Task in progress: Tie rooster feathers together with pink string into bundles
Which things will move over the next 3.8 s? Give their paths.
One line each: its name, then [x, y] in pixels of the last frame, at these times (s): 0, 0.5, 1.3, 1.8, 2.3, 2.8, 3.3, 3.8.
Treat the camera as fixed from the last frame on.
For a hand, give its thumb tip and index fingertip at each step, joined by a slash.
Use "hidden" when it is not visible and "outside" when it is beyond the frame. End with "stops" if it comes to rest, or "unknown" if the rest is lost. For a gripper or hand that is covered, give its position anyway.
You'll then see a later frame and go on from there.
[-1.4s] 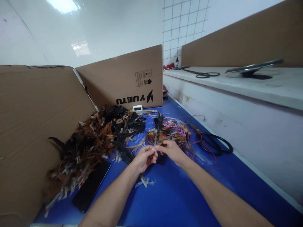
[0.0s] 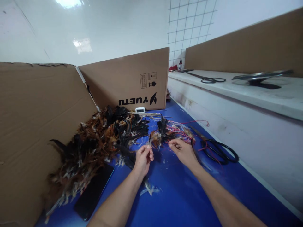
brown feather with a dark tip: hidden hidden [167, 134] [175, 145] [175, 147] [179, 147] [175, 148] [171, 149]
right hand: [170, 145]/[169, 144] [172, 144]/[169, 142] [170, 136]/[169, 137] [182, 143]/[179, 141] [178, 143]/[177, 144] [180, 139]/[182, 138] [179, 141]/[177, 140] [172, 146]/[172, 146]

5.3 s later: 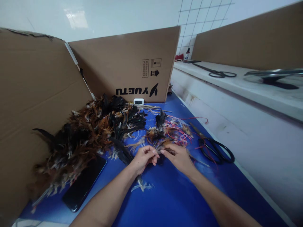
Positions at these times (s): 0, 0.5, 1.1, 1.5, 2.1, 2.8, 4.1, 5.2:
brown feather with a dark tip: [168, 147] [169, 148] [169, 149] [168, 151] [167, 151] [167, 151] [173, 148] [175, 149]
left hand: [158, 150]/[157, 155] [156, 148]/[156, 154] [156, 150]/[156, 155] [157, 151]/[157, 157] [157, 151]/[157, 158] [158, 152]/[158, 160] [160, 152]/[159, 158] [162, 154]/[160, 158]

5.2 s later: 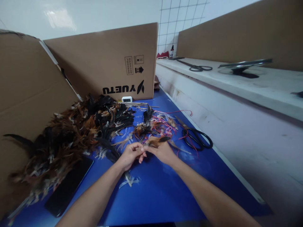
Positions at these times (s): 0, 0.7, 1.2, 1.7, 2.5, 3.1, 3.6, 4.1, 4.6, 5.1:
brown feather with a dark tip: [157, 141] [161, 149] [162, 149] [155, 145] [161, 143] stops
left hand: [145, 148]/[144, 152] [145, 152]/[144, 154] [145, 151]/[144, 153] [141, 144]/[139, 147] stops
right hand: [144, 147]/[146, 147] [143, 152]/[144, 151] [144, 151]/[144, 151] [162, 133]/[159, 131] [169, 137]/[167, 136] [171, 129]/[171, 130] [170, 128]/[169, 130] [167, 131]/[167, 134] [167, 128]/[168, 131] [165, 130]/[168, 131]

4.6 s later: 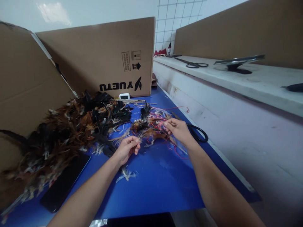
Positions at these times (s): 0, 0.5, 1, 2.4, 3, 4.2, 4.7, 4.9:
small tan feather: hidden hidden [167, 130] [162, 137] [165, 150] stops
right hand: [164, 123]/[164, 126] [162, 124]/[165, 126] [166, 120]/[166, 123] [161, 129]/[162, 133] [157, 136]/[156, 134] [164, 133]/[163, 135] [163, 131]/[162, 131] [161, 132]/[160, 129]

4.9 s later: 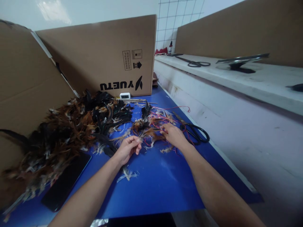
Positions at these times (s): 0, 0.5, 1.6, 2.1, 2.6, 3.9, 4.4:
right hand: [162, 132]/[161, 129] [164, 126]/[163, 129] [164, 125]/[165, 126] [161, 130]/[161, 130] [162, 132]/[161, 133] [161, 128]/[160, 128] [162, 129]/[160, 129]

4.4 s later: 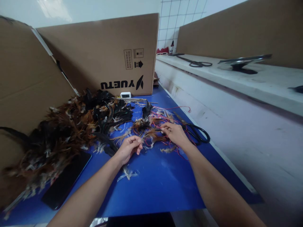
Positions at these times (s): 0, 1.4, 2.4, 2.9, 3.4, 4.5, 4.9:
bundle of brown and black feathers: [141, 129] [141, 129] [141, 129] [141, 129] [139, 127] [134, 124] [134, 124]
left hand: [143, 140]/[141, 143] [142, 140]/[142, 142] [142, 140]/[141, 143] [142, 139]/[141, 142] [137, 136]/[136, 138] [130, 132]/[130, 135] [130, 132]/[131, 135]
right hand: [163, 129]/[161, 129] [161, 131]/[159, 132] [163, 125]/[161, 125] [162, 126]/[162, 125] [161, 127]/[162, 134] [167, 115]/[166, 115] [162, 114]/[161, 114]

